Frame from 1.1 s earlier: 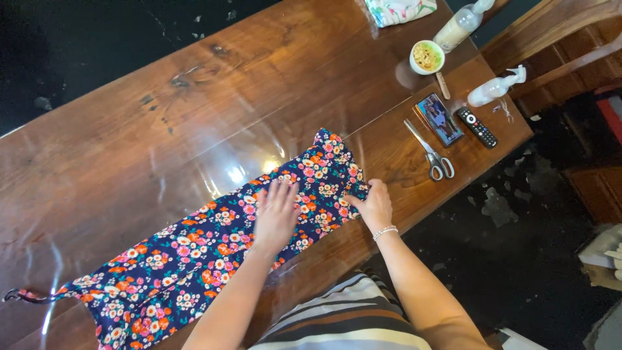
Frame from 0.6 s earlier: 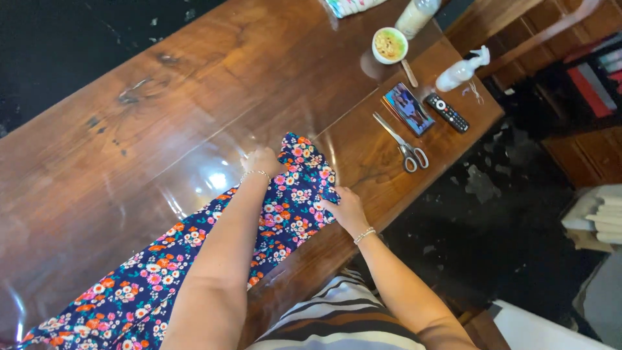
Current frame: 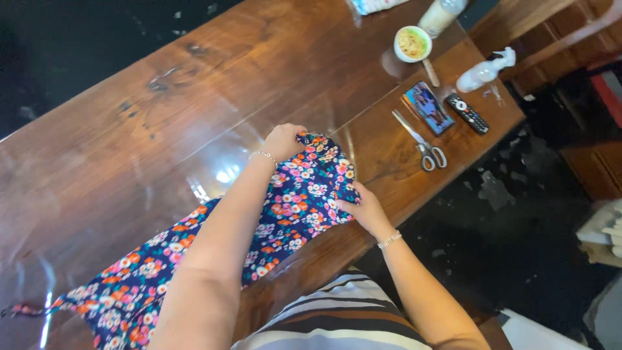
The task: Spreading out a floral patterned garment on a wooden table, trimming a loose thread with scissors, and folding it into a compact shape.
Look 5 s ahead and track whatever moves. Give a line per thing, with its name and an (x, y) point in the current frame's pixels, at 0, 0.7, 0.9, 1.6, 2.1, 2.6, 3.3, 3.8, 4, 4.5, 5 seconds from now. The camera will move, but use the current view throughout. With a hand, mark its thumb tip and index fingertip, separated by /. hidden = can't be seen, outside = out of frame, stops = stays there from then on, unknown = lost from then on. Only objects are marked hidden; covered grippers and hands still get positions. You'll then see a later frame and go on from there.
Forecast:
navy floral strappy garment: (199, 243) (196, 286) (194, 308) (177, 319) (170, 323) (191, 306) (189, 307) (199, 301) (193, 307) (183, 318) outside
left hand: (302, 146)/(307, 136) (245, 235)/(259, 235) (199, 262)/(215, 255) (126, 327)/(127, 316) (97, 342)/(81, 332) (184, 298)/(150, 281) (169, 337)/(136, 327) (191, 280)/(172, 261) (193, 277)/(171, 258) (180, 299)/(165, 276) outside/(139, 320)
right hand: (332, 206)/(341, 187) (274, 298)/(255, 276) (237, 340)/(220, 317) outside outside (205, 275)/(204, 239) (240, 306)/(236, 273) (248, 272)/(265, 247) (239, 281)/(245, 256) (218, 310)/(217, 271) outside/(162, 306)

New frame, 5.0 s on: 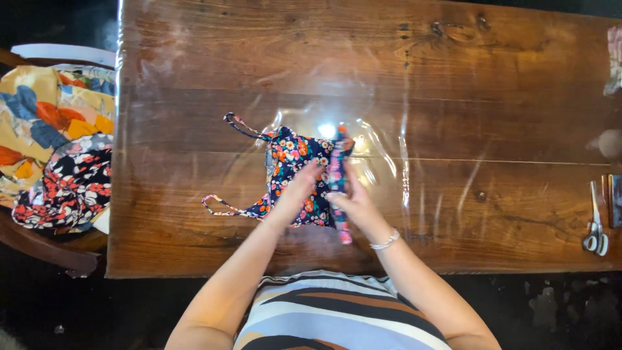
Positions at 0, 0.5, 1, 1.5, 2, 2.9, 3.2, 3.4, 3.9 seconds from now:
navy floral strappy garment: (303, 180) (300, 177) (299, 178) (301, 184) (378, 156) (392, 221) stops
left hand: (306, 176)/(312, 158) (270, 165)/(272, 151) (304, 185)/(294, 158) (307, 158)/(305, 134) (351, 139)/(357, 127) (350, 226)/(349, 221) (351, 208)/(342, 205) (351, 197)/(342, 195) (355, 192)/(354, 185)
right hand: (330, 195)/(345, 158) (271, 199)/(282, 163) (307, 158)/(324, 130) (313, 217)/(331, 202) (416, 189)/(426, 184) (433, 244)/(438, 237) (431, 201)/(434, 194) (427, 185)/(430, 182) (423, 183)/(425, 175)

